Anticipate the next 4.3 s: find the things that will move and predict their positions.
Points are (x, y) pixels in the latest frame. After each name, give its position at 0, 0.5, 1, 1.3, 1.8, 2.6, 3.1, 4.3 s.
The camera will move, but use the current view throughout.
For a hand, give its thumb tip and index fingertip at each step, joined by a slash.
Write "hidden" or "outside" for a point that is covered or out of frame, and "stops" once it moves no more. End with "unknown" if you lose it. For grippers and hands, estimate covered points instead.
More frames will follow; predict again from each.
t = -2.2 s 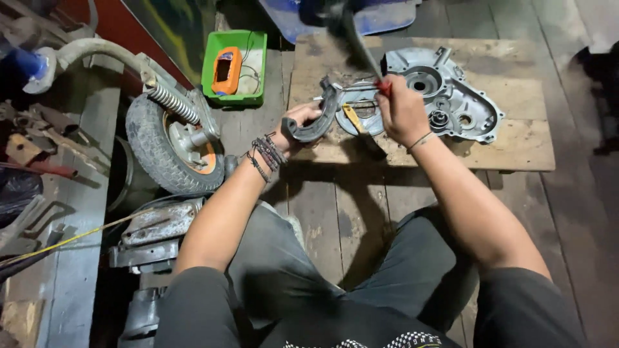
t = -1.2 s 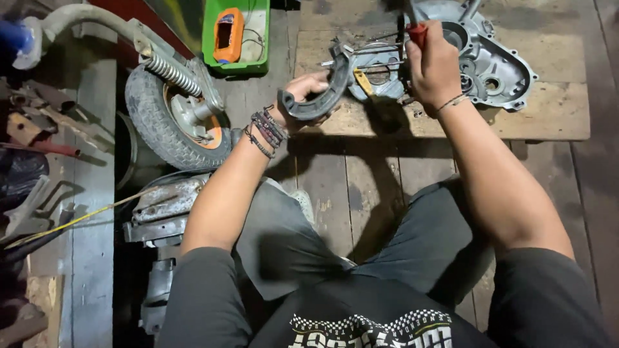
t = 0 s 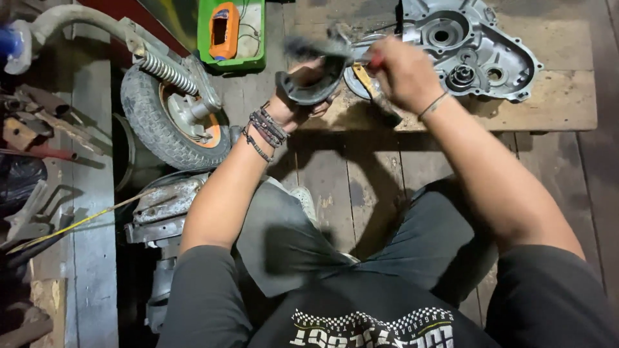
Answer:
curved grey metal brake shoe: (327, 85) (329, 84) (329, 72) (328, 61) (321, 50) (276, 30) (281, 36) (316, 54)
wire brush with red and grey handle: (360, 58) (399, 13) (425, 12) (413, 17) (387, 30) (370, 36) (358, 45) (351, 50)
left hand: (318, 67)/(329, 77) (318, 73)/(341, 65) (313, 68)/(316, 52) (319, 59)/(311, 28) (311, 54)/(312, 47) (265, 40)/(246, 22) (269, 45)/(250, 22) (311, 56)/(309, 41)
right hand: (379, 64)/(374, 55) (397, 37)/(398, 22) (418, 23)/(422, 4) (405, 34)/(404, 12) (371, 58)/(371, 45) (368, 68)/(367, 53) (356, 78)/(356, 63) (357, 73)/(357, 66)

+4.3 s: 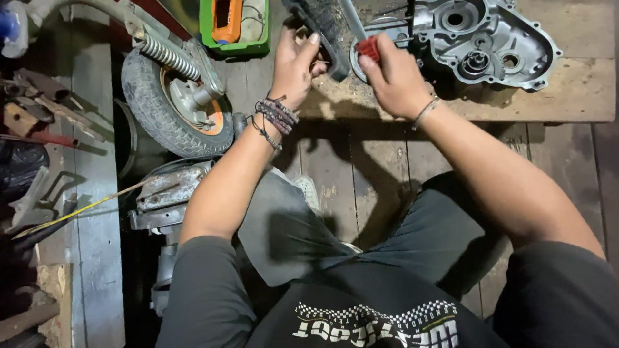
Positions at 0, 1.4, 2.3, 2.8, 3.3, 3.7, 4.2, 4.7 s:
curved grey metal brake shoe: (322, 37) (332, 53) (330, 46) (336, 57) (339, 61) (337, 63) (335, 54) (329, 47)
left hand: (316, 38)/(314, 23) (321, 48)/(331, 31) (322, 45)/(324, 22) (324, 53)/(336, 36) (326, 58)/(338, 44) (323, 59)/(327, 40) (322, 50)/(336, 43) (316, 46)/(326, 50)
right hand: (365, 58)/(365, 50) (368, 56)/(369, 44) (370, 41)/(371, 32) (399, 22)/(394, 16) (401, 28)/(395, 21) (392, 39)/(389, 30) (413, 19)/(406, 9) (405, 27)/(397, 28)

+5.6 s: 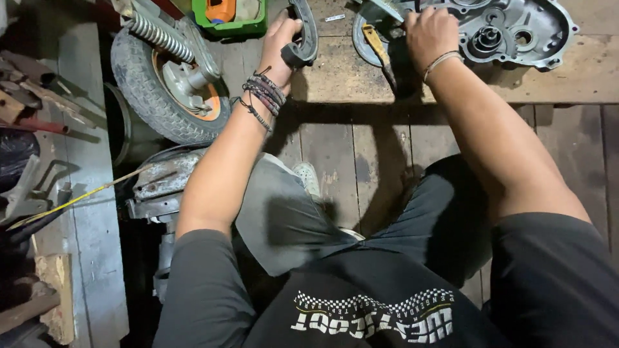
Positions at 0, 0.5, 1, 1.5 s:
curved grey metal brake shoe: (309, 27) (309, 28) (311, 26) (326, 43)
wire brush with red and grey handle: (396, 15) (378, 20) stops
paintbrush with yellow handle: (384, 59) (384, 59) (374, 47) hidden
left hand: (293, 26)/(305, 14) (294, 26)/(303, 12) (298, 22)/(310, 23) (316, 41)/(329, 31)
right hand: (418, 26)/(425, 20) (398, 32)/(409, 27) (380, 59)/(402, 52) (377, 35)/(376, 12)

